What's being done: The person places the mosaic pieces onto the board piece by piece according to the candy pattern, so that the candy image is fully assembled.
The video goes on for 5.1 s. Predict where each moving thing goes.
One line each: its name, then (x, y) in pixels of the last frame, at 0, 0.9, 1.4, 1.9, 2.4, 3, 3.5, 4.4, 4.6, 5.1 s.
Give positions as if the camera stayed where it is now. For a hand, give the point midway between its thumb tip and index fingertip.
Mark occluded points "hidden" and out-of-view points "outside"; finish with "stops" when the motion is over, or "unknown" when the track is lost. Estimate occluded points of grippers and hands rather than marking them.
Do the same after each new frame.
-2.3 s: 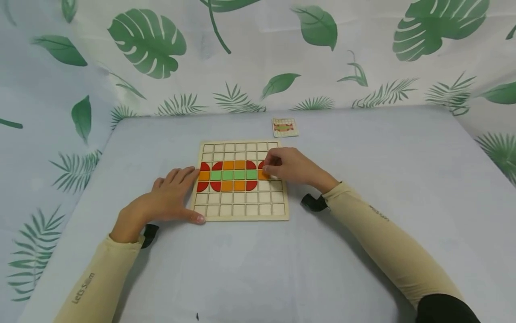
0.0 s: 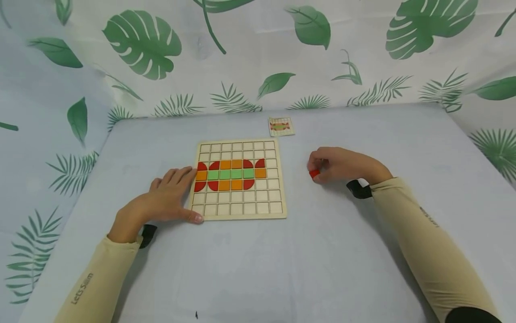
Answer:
red quarter-circle mosaic tile: (314, 173) (308, 173) (303, 173) (292, 169) (285, 171) (277, 166) (264, 174) (261, 184) stops
right hand: (322, 177) (318, 176) (313, 172) (303, 168) (296, 170) (287, 165) (275, 174) (273, 182) stops

